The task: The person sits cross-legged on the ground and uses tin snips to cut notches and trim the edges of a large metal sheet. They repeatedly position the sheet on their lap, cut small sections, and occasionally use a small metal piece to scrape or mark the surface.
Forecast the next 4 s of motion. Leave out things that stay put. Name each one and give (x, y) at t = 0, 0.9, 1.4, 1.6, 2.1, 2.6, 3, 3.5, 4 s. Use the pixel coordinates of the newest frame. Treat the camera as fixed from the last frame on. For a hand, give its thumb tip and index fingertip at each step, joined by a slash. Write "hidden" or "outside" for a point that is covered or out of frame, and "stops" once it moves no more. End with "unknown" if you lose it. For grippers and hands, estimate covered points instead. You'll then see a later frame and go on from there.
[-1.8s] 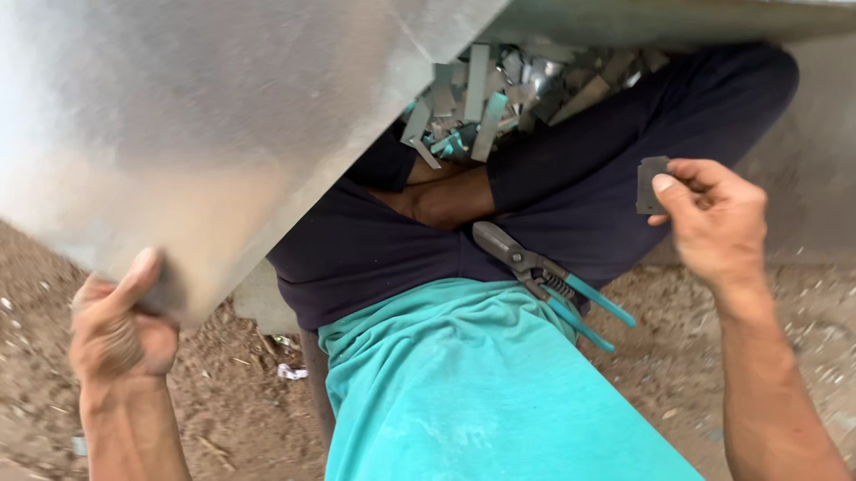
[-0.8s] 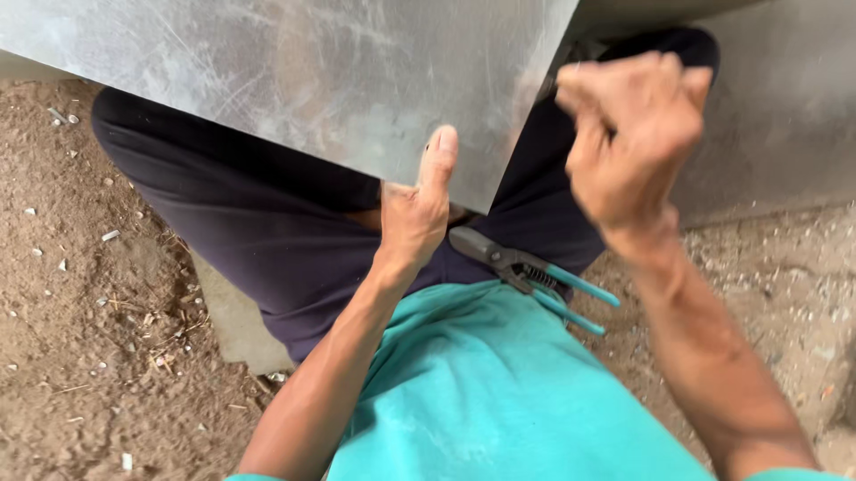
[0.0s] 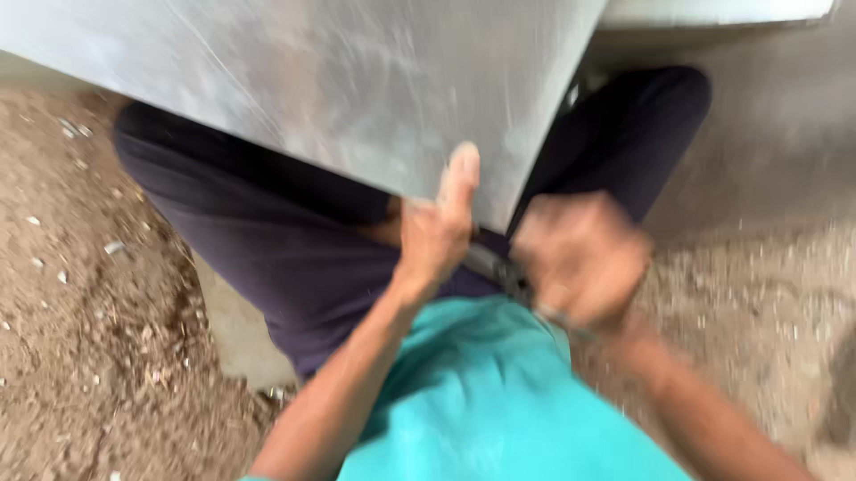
large galvanized metal sheet: (321, 73) (291, 50) (344, 21) (446, 26) (466, 45) (494, 67) (393, 84) (260, 100) (247, 95)
tin snips with teal handles: (506, 273) (506, 273) (506, 273) (535, 285) (590, 256) (588, 238) (551, 261) (415, 214) (409, 208)
small dark notched metal marking piece: hidden (556, 69) (575, 192) stops
left hand: (466, 140)/(466, 142) (468, 149)/(470, 160) (382, 141)/(375, 151) (512, 166)/(503, 149) (605, 158)/(597, 154) (620, 167)/(621, 166) (517, 167)/(510, 160) (259, 211)/(268, 208) (253, 205)/(268, 207)
right hand: (536, 221)/(526, 212) (619, 82)/(594, 82) (595, 332)/(613, 280) (596, 328)/(600, 313) (588, 341)/(568, 308) (595, 320)/(574, 299) (552, 324)/(539, 318) (451, 294)/(418, 252) (437, 265)/(426, 260)

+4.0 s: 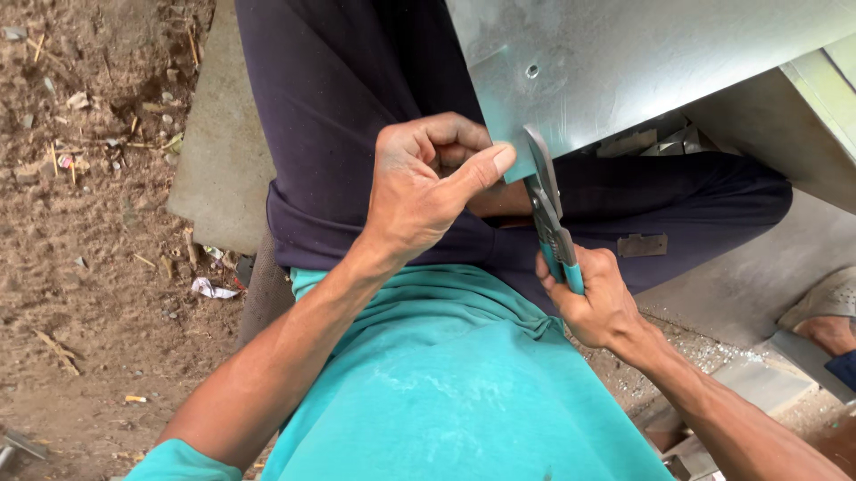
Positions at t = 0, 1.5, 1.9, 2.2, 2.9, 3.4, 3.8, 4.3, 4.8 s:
large galvanized metal sheet: (615, 47) (644, 17) outside outside outside (676, 46) (752, 91) (705, 79) (566, 44)
tin snips with teal handles: (550, 214) (598, 261) (582, 219) (539, 161) (552, 136) (590, 259) (577, 244) (588, 243) (562, 236)
left hand: (505, 154)/(500, 159) (478, 137)/(508, 93) (519, 128)/(484, 162) (353, 121)/(370, 74) (338, 24)/(360, 46) (708, 220)/(699, 198) (739, 237)/(737, 213) (706, 238)/(695, 223) (548, 145)/(533, 140)
right hand: (557, 284)/(542, 271) (603, 322)/(594, 316) (589, 282)/(573, 270) (572, 262)/(534, 217) (618, 237)/(581, 209) (558, 340)/(556, 278) (570, 325)/(580, 266) (574, 306)/(581, 272) (607, 303)/(593, 286)

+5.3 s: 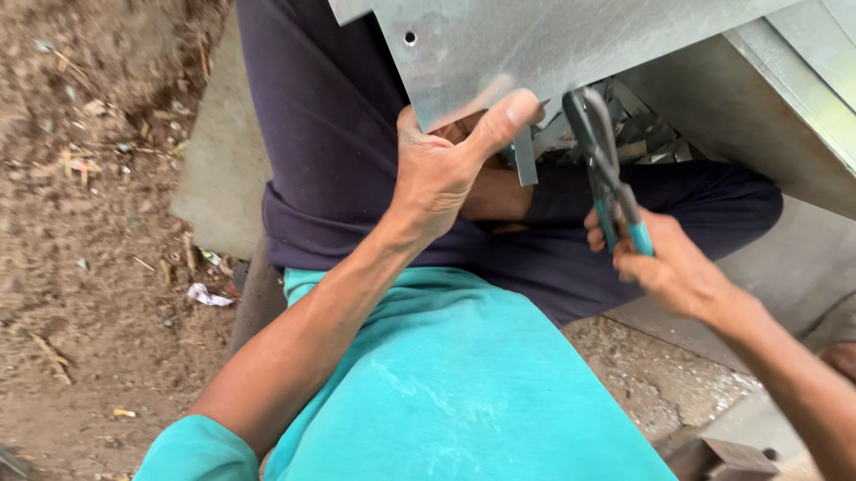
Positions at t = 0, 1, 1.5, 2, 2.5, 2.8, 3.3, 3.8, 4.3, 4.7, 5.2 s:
large galvanized metal sheet: (535, 37) (505, 59) (532, 52) (534, 48) (525, 60) (529, 70) outside outside outside outside hidden
tin snips with teal handles: (606, 174) (547, 170) (585, 172) (560, 188) (574, 163) (512, 181) (519, 263) (488, 256) stops
left hand: (521, 116)/(520, 97) (520, 100)/(523, 89) (499, 102)/(500, 95) (510, 101)/(510, 94) (463, 115)/(462, 87) (470, 119)/(468, 98) outside outside (448, 223)/(441, 137) unknown
right hand: (619, 266)/(592, 225) (515, 264)/(500, 239) (611, 242)/(581, 211) (557, 281)/(535, 242) (579, 248)/(562, 218) (522, 277)/(503, 247) (552, 329)/(563, 305) (613, 258)/(612, 240) (703, 240)/(707, 228) outside (666, 253)/(668, 238)

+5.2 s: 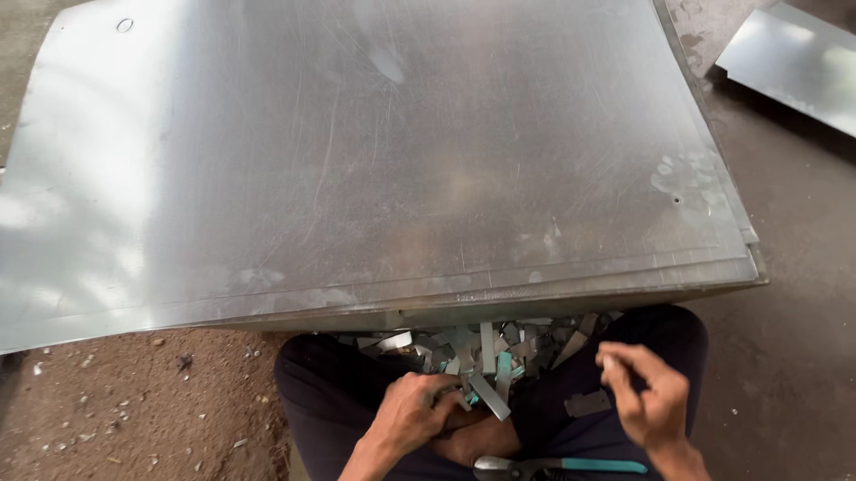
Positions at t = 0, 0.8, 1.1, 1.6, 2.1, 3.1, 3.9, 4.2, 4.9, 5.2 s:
large galvanized metal sheet: (374, 154) (374, 154) (374, 154) (374, 154) (410, 189) (471, 251) (466, 266) (468, 271) (477, 276) (474, 277)
small dark notched metal marking piece: (587, 404) (587, 404) (587, 404) (587, 404) (587, 404) (705, 402) (690, 396) (781, 384) (706, 371) (688, 365)
left hand: (462, 399)/(464, 381) (427, 317)/(422, 310) (437, 325)/(431, 303) (511, 364)/(510, 345) (545, 349)/(545, 332) (550, 342)/(633, 305) (592, 329)/(653, 307) (581, 327)/(649, 310) (590, 329)/(657, 313) (592, 330)/(656, 312)
right hand: (613, 358)/(604, 347) (565, 380)/(562, 365) (504, 380)/(500, 353) (666, 305)/(669, 286) unknown

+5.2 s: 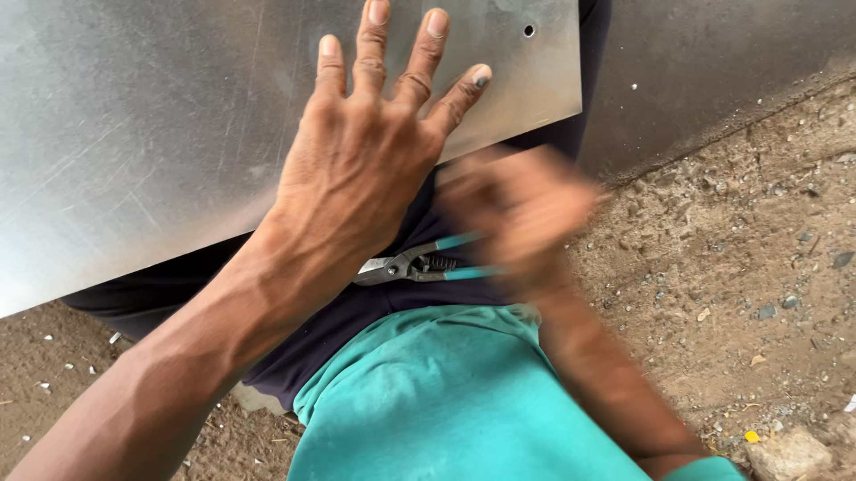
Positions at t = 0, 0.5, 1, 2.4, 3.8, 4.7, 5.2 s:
large galvanized metal sheet: (241, 114) (251, 134) (220, 192) (175, 185) (229, 151) (196, 76) (183, 82)
tin snips with teal handles: (428, 265) (428, 265) (452, 250) (408, 205) (425, 168) (476, 154) (447, 129)
small dark notched metal marking piece: (563, 111) (535, 94) stops
left hand: (408, 136)/(487, 67) (437, 184)/(439, 166) (141, 296)/(139, 291) (239, 226)/(256, 211) (337, 158)/(348, 146) (372, 77)/(378, 53) (403, 51)/(401, 27)
right hand: (486, 175)/(498, 162) (499, 259)/(492, 201) (519, 270)/(515, 233) (453, 294)/(436, 264) (410, 247)/(402, 243) (450, 256)/(420, 208) (424, 230)/(408, 220)

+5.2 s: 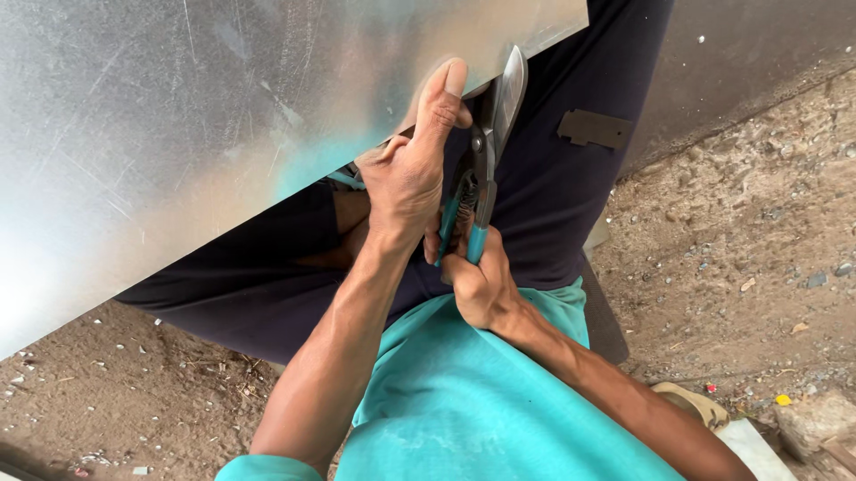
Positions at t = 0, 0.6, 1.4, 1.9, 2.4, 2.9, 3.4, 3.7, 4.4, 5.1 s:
large galvanized metal sheet: (227, 100) (221, 184) (187, 226) (187, 225) (232, 204) (223, 190) (156, 181) (168, 144) (190, 135) (172, 157)
tin snips with teal handles: (481, 167) (542, 247) (367, 211) (366, 220) (517, 235) (533, 219) (561, 185) (517, 172) (491, 171) (493, 156)
left hand: (453, 97)/(451, 71) (294, 204)/(307, 193) (239, 278)/(205, 249) (240, 307)/(230, 263) (350, 225)/(320, 206) (345, 183)/(326, 185) (287, 210)/(289, 189) (373, 156)/(388, 134) (356, 131)/(378, 114) (332, 143)/(350, 122)
right hand: (452, 264)/(436, 252) (552, 316)/(533, 282) (424, 247)/(417, 240) (425, 252)/(423, 244) (556, 292)/(553, 290) (565, 287)/(559, 286) (541, 277)/(525, 272) (509, 279)/(493, 267) (489, 272)/(476, 258) (532, 236)/(523, 225)

